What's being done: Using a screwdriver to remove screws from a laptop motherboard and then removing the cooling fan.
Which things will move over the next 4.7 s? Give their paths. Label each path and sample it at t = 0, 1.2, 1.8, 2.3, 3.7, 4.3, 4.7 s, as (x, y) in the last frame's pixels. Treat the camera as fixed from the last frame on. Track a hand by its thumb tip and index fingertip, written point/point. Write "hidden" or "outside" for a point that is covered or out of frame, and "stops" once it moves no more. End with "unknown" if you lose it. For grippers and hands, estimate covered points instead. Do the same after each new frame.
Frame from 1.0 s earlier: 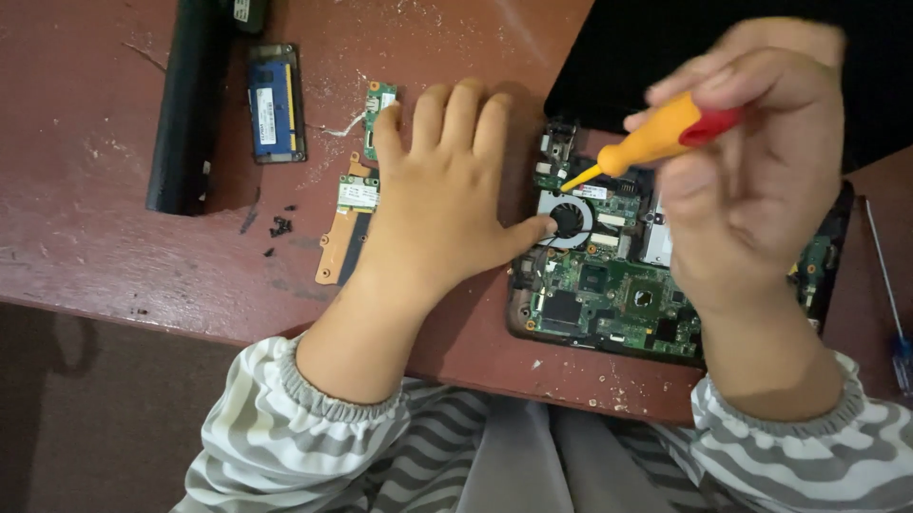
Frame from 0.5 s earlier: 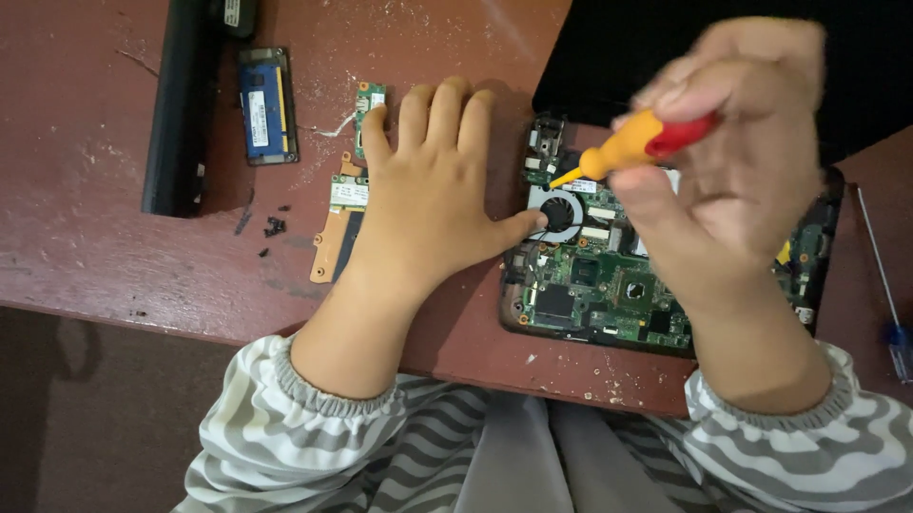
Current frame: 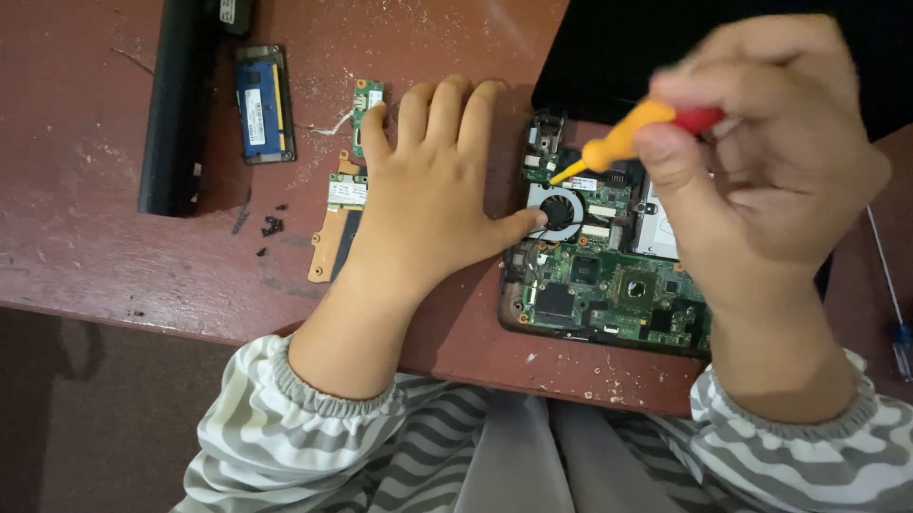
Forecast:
yellow and red screwdriver: (625, 140) (628, 139) (626, 131) (638, 134) (651, 120) (711, 113) (854, 101)
left hand: (537, 217)/(489, 92) (535, 220)/(489, 89) (536, 220)/(488, 92) (535, 220)/(486, 94) (537, 218)/(488, 94) (559, 210)/(549, 130) (478, 143)/(459, 135)
right hand: (651, 114)/(664, 87) (641, 117)/(688, 79) (693, 127)/(690, 72) (725, 113)/(711, 63) (724, 88)/(724, 41) (795, 90)/(847, 40) outside

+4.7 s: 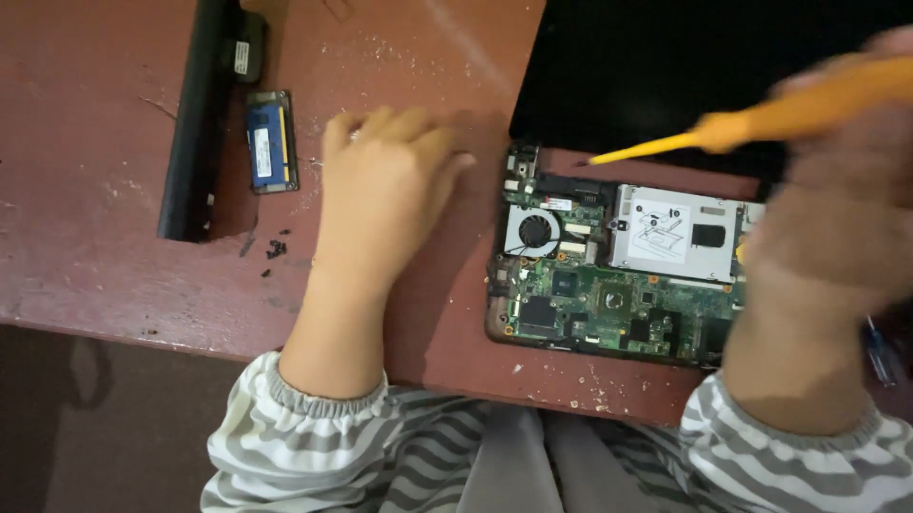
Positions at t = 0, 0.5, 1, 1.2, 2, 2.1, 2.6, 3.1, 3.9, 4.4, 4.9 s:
yellow and red screwdriver: (782, 118) (902, 268) (857, 264) (754, 250) (667, 202) (670, 193) (682, 188) (704, 185) (710, 188) stops
silver and black cooling fan: (534, 231) (534, 231) (534, 231) (534, 231) (528, 219) (524, 218) (524, 220) (535, 229) (451, 112) (447, 125) (451, 129)
left hand: (464, 163)/(447, 157) (443, 179)/(444, 155) (497, 214)/(499, 216) (499, 217)/(495, 215) (502, 224)/(498, 204) (507, 231)/(505, 198) (507, 250)/(520, 195) (513, 237)/(529, 217) (421, 119)/(438, 98) (424, 136)/(428, 129) (400, 148)/(451, 131)
right hand: (859, 115)/(887, 106) outside outside (815, 271)/(863, 244) (701, 187)/(736, 174) (723, 171)/(749, 157) (737, 169)/(763, 156) (780, 167)/(797, 156) (776, 172)/(796, 162) (780, 174)/(801, 160) (784, 170)/(804, 161)

